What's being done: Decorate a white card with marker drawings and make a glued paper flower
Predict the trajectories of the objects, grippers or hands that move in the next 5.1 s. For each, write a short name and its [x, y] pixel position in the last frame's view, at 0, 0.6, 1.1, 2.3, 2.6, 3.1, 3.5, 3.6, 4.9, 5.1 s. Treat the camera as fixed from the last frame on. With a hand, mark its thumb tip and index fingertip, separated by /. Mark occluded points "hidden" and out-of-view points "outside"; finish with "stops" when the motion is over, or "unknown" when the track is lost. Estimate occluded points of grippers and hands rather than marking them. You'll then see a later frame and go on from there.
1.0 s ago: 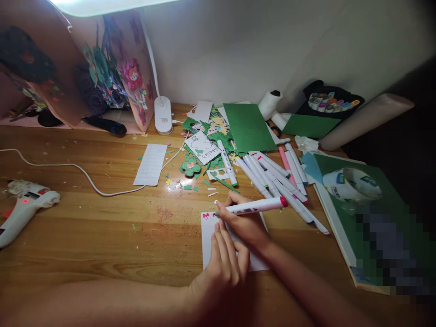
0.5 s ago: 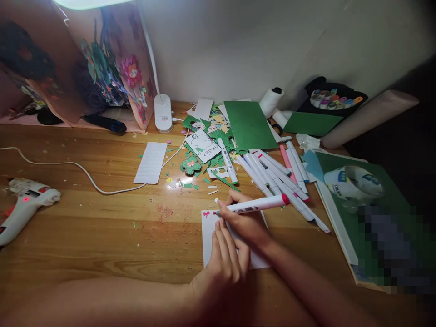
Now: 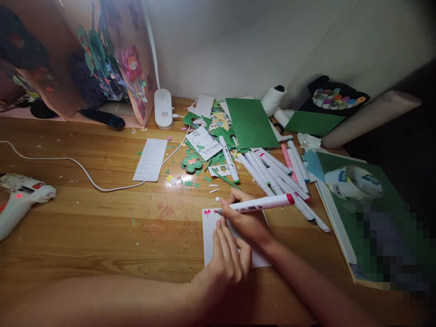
white marker with deep pink end: [258, 204] [258, 204] [267, 203] [261, 201] stops

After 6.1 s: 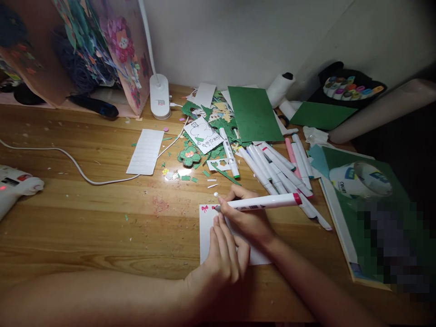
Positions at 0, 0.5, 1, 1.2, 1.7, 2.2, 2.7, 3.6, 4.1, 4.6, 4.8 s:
white marker with deep pink end: [260, 203] [258, 203] [265, 206] [260, 204] [262, 204] [259, 201] [259, 201] [262, 201] [262, 198] [273, 191] [298, 197]
left hand: [239, 242]/[230, 236] [239, 243]/[230, 235] [237, 241]/[231, 232] [236, 241]/[231, 231] [237, 242]/[232, 233] [237, 243]/[232, 232] [237, 243]/[231, 231] [238, 243]/[231, 231] [237, 243]/[231, 232] [233, 247]/[229, 237] [229, 247]/[227, 237]
right hand: [218, 198]/[230, 210] [215, 200]/[228, 210] [218, 199]/[226, 206] [218, 198]/[230, 210] [220, 197]/[233, 210] [219, 200]/[233, 211] [219, 200]/[234, 212] [220, 196]/[234, 209] [221, 198]/[235, 209] [241, 181]/[245, 194] [257, 180]/[258, 188]

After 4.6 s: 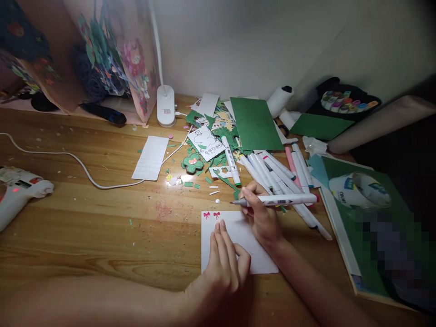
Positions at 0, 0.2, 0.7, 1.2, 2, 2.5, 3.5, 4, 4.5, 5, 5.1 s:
white marker with deep pink end: [274, 200] [298, 206] [272, 210] [267, 205] [271, 210] [272, 211] [271, 209] [272, 208] [272, 209] [281, 209] [277, 208]
left hand: [235, 254]/[230, 244] [230, 254]/[229, 244] [230, 249]/[232, 236] [233, 249]/[237, 234] [235, 249]/[232, 238] [237, 249]/[234, 237] [237, 255]/[235, 236] [238, 251]/[235, 239] [237, 252]/[237, 235] stops
right hand: [243, 189]/[247, 201] [259, 188]/[259, 196] [230, 204]/[240, 209] [227, 204]/[240, 211] [230, 203]/[242, 216] [230, 204]/[244, 215] [229, 205]/[243, 217] [231, 205]/[245, 216] [230, 203]/[242, 215] [236, 201]/[249, 214] [235, 201]/[249, 214]

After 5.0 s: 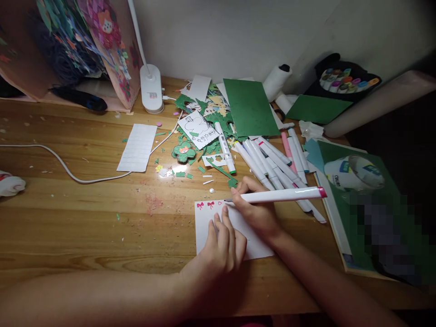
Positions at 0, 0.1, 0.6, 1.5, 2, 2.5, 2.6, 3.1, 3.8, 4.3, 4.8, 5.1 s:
white marker with deep pink end: [277, 195] [273, 195] [273, 196] [274, 195] [273, 195] [273, 201] [272, 202] [269, 201] [269, 199] stops
right hand: [230, 190]/[244, 202] [229, 190]/[244, 203] [228, 191]/[243, 203] [230, 194]/[245, 204] [228, 191]/[242, 202] [224, 194]/[237, 204] stops

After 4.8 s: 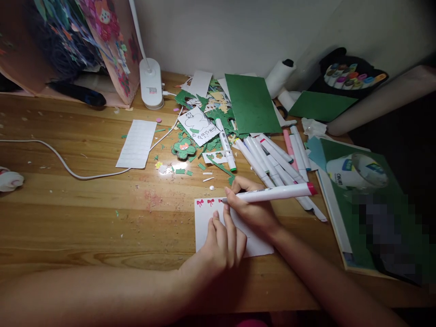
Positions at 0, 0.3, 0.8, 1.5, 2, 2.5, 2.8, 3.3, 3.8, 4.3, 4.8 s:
white marker with deep pink end: [270, 193] [271, 194] [276, 193] [273, 192] [273, 192] [274, 193] [273, 193] [271, 192] [269, 193] [323, 198] [273, 198]
small white marker cap: hidden hidden hidden hidden hidden hidden hidden hidden hidden [246, 239] [250, 251]
left hand: [232, 233]/[231, 222] [231, 233]/[230, 222] [230, 233]/[231, 221] [231, 233]/[231, 220] [231, 234]/[231, 221] [230, 233]/[231, 221] [231, 233]/[231, 221] [232, 232]/[230, 221] [231, 232]/[230, 221] [257, 245]/[238, 241] [256, 261]/[240, 253]
right hand: [225, 190]/[237, 202] [226, 189]/[238, 202] [229, 187]/[242, 200] [228, 189]/[242, 201] [228, 188]/[241, 200] [229, 187]/[242, 199] [229, 187]/[243, 199] [229, 187]/[242, 199] [228, 187]/[240, 198] [269, 183]/[267, 202] [226, 193]/[240, 202]

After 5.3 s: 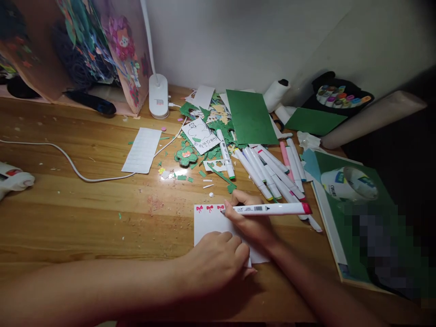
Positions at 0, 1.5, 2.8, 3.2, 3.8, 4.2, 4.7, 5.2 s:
white marker with deep pink end: [267, 210] [268, 202] [281, 227] [331, 211] [289, 216] [313, 249] [309, 160] [302, 162]
small white marker cap: [249, 262] [250, 264] [249, 268] [239, 241] [241, 231] [244, 254] hidden hidden
left hand: [254, 272]/[239, 262] [253, 277]/[238, 262] [256, 283]/[238, 266] [247, 250]/[235, 248] [245, 239]/[249, 235] [251, 265]/[254, 262] [236, 252]/[245, 263] [234, 252]/[245, 259]
right hand: [224, 202]/[239, 213] [226, 200]/[240, 210] [232, 202]/[231, 210] [261, 197]/[249, 208] [245, 218]/[232, 205] [238, 242]/[226, 221] [305, 170]/[307, 158] [232, 184]/[226, 174]

